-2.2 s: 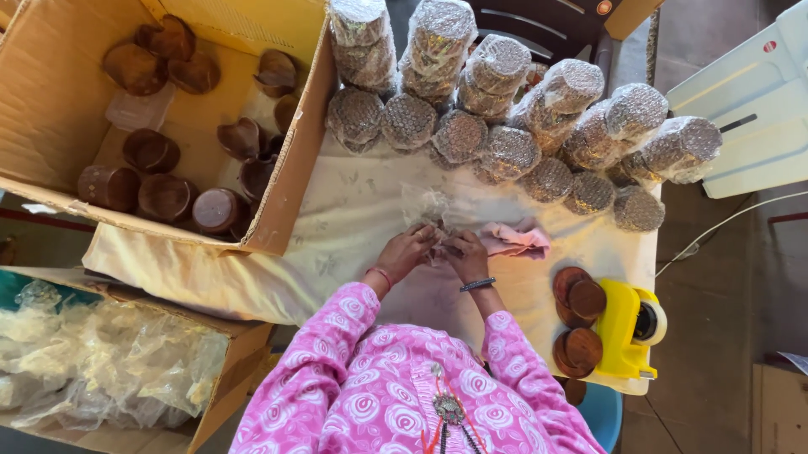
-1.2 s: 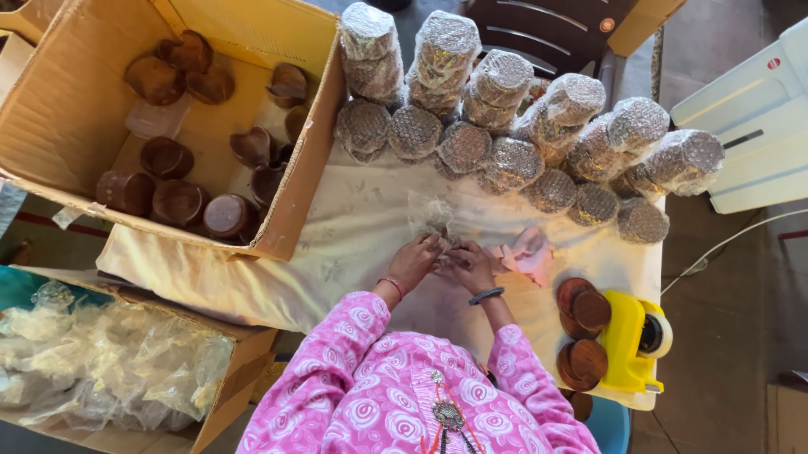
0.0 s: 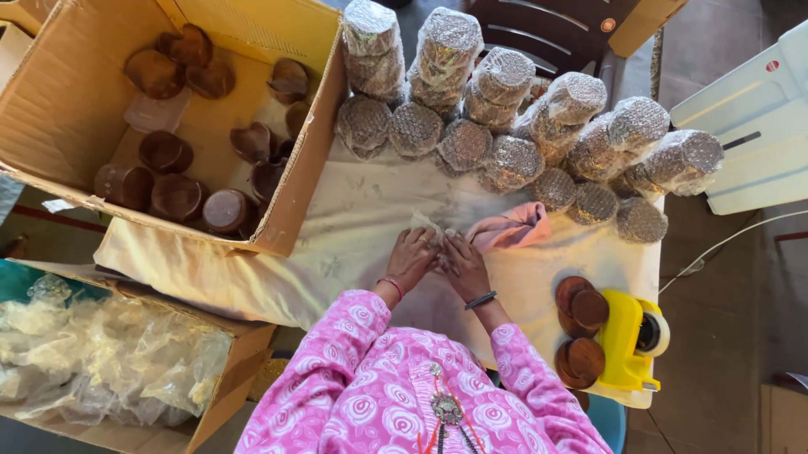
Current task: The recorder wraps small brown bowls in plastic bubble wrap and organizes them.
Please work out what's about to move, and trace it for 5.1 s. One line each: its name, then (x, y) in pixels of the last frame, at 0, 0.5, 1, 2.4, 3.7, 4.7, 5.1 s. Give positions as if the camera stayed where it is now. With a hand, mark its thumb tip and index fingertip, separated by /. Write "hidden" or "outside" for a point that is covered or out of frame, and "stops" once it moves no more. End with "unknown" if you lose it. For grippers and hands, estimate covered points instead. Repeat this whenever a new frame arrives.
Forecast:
pink cloth: (511, 228) (511, 228) (511, 228) (511, 228) (511, 228) (503, 239) (582, 254)
left hand: (438, 264)/(437, 251) (399, 206)/(402, 216) (430, 229)/(423, 231) (438, 268)/(447, 230) (435, 260)/(444, 248) (430, 259)/(451, 252) (435, 254)/(452, 252)
right hand: (444, 261)/(444, 239) (446, 258)/(447, 239) (445, 257)/(448, 238) (448, 248)/(451, 238) (455, 259)/(455, 251) (510, 238)/(517, 219) (519, 270)/(538, 255)

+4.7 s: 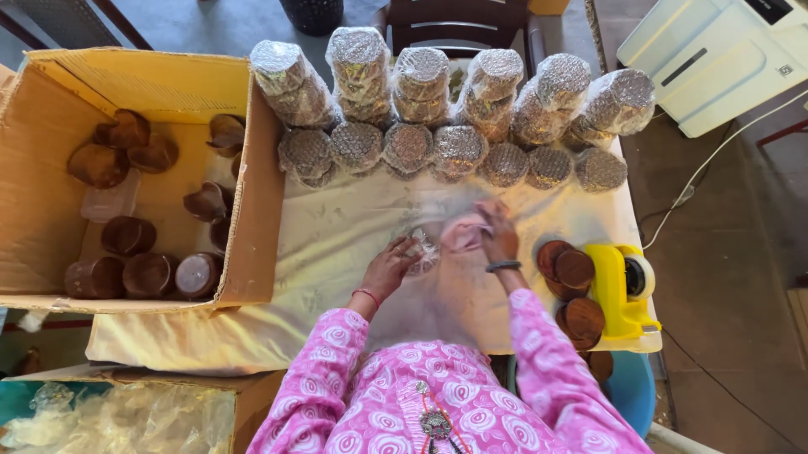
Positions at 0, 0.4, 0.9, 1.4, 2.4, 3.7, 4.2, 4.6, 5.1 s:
pink cloth: (467, 230) (551, 222) stops
left hand: (405, 268)/(423, 256) (408, 262)/(424, 255) (425, 266)/(428, 248) (425, 266)/(424, 251) (421, 265)/(412, 241) (412, 266)/(415, 247) (413, 277)/(422, 252) (384, 260)/(389, 243) (405, 266)/(415, 251)
right hand: (479, 226)/(480, 205) (499, 254)/(513, 234) (436, 260)/(440, 234) (432, 268)/(437, 249) (431, 260)/(429, 248) (430, 261)/(430, 248) (430, 259)/(430, 249) (430, 253)/(433, 249) (429, 252)/(431, 248)

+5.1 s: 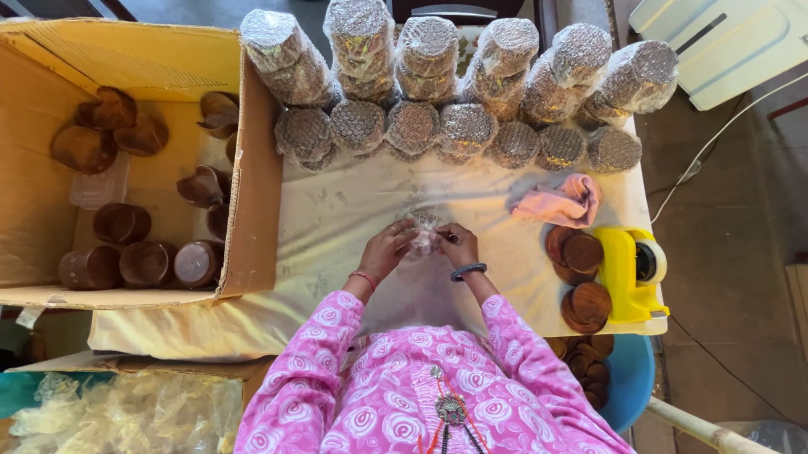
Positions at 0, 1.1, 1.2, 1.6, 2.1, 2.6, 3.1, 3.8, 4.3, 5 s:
small brown bowl in bubble wrap: (422, 233) (421, 232) (420, 231) (413, 228) (413, 225) (417, 225) (435, 225) stops
strip of clear tape: hidden hidden hidden hidden hidden hidden (647, 304) (654, 298) (649, 313) (520, 275)
left hand: (408, 248)/(418, 232) (402, 250)/(426, 230) (401, 251)/(426, 230) (395, 249)/(423, 223) (404, 247)/(424, 228) (413, 246)/(428, 230) (422, 239)/(442, 227) stops
right hand: (432, 233)/(434, 229) (438, 243)/(429, 229) (434, 240)/(429, 229) (424, 231)/(427, 226) (448, 252)/(453, 239) (546, 310)/(544, 308) (655, 301)/(657, 301) (660, 294)/(662, 298) (652, 313)/(647, 317) (522, 273)/(519, 275)

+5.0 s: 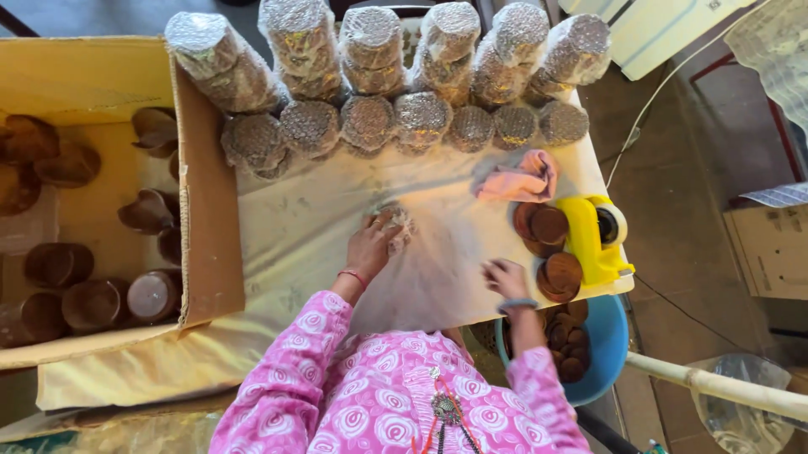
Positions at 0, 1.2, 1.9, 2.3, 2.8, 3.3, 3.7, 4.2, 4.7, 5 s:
strip of clear tape: (485, 265) (405, 223) hidden hidden hidden hidden hidden hidden hidden hidden
strip of clear tape: hidden hidden hidden hidden (633, 278) (618, 266) (627, 284) (526, 266) (415, 247) (391, 233)
left hand: (383, 242)/(401, 229) (380, 242)/(396, 225) (377, 241)/(392, 214) (377, 237)/(395, 206) (390, 254)/(406, 211) (389, 249)/(397, 205) (390, 248)/(396, 208) (385, 253)/(389, 212) (382, 247)/(385, 202) (380, 247)/(380, 203)
right hand: (486, 263)/(483, 265) (407, 221)/(414, 222) (408, 234)/(419, 249) (454, 262)/(454, 262) (643, 277)/(644, 278) (620, 264)/(624, 264) (635, 285)/(631, 289) (615, 299)/(624, 309) (417, 250)/(422, 250) (386, 235)/(398, 235)

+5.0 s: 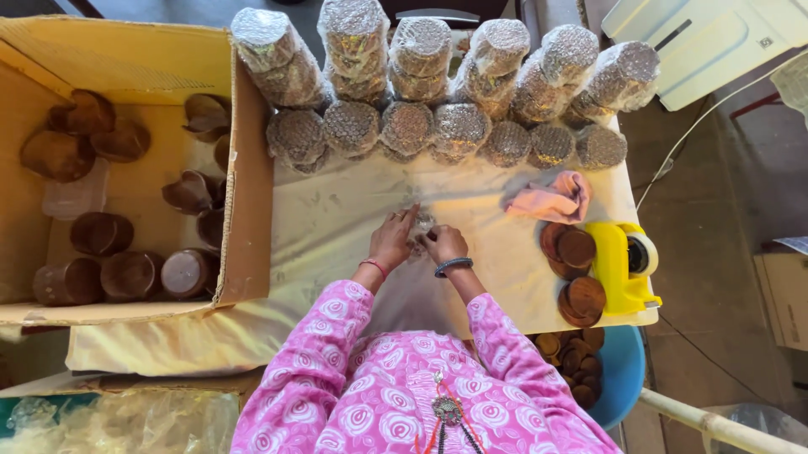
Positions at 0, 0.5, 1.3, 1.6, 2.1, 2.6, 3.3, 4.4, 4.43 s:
small brown bowl in bubble wrap: (415, 228) (421, 230) (419, 232) (419, 235) (382, 244) (406, 250) (425, 262) (515, 149) (513, 147)
left hand: (410, 245)/(416, 202) (411, 244)/(417, 206) (398, 232)/(389, 207) (400, 239)/(393, 229) (347, 230)/(383, 225) (377, 229)/(411, 230) (392, 240)/(405, 244) (369, 251)/(382, 261) (368, 251)/(382, 260)
right hand: (417, 234)/(428, 237) (422, 240)/(446, 245) (450, 242)/(448, 247) (443, 245)/(443, 237) (392, 284)/(387, 260) (427, 261)/(425, 251) (445, 270)/(440, 269) (525, 161)/(535, 161) (524, 158)/(533, 159)

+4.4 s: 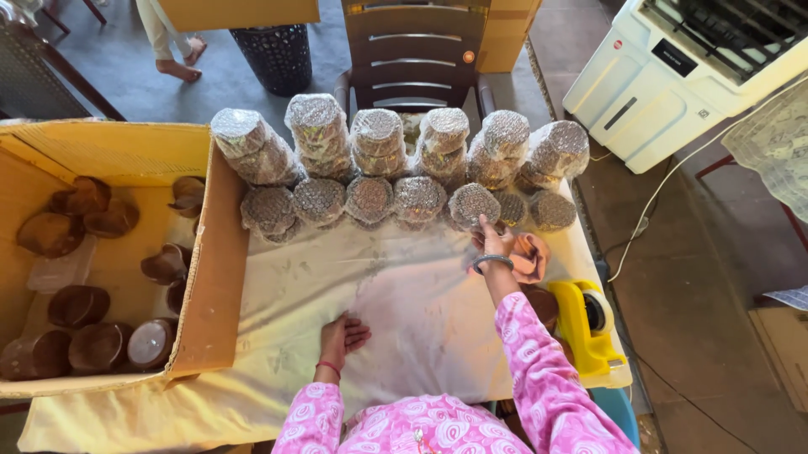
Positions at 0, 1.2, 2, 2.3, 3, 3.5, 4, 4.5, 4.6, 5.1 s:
small brown bowl in bubble wrap: (473, 207) (459, 195) stops
pink cloth: (526, 256) (526, 256) (490, 258) (490, 256) (463, 279) (463, 279) (463, 279) (463, 279) (461, 273) (446, 324)
stack of round brown lids: (543, 304) (543, 304) (543, 304) (543, 304) (543, 304) (532, 318) stops
left hand: (345, 312)/(359, 321) (340, 307)/(354, 318) (334, 309)/(346, 319) (336, 309)/(348, 319) (335, 316)/(344, 327) (330, 320)/(341, 330) (334, 322)/(345, 332) (329, 325)/(340, 333) (333, 327)/(344, 332) (363, 348)/(369, 348)
right hand: (483, 216)/(493, 217) (468, 201)/(472, 206) (481, 272)/(509, 237) (495, 265)/(494, 247) (490, 375)/(496, 359) (502, 322)/(518, 296) (527, 386)/(538, 371) (479, 323)/(509, 298) (466, 295)/(498, 268) (448, 350)/(434, 324)

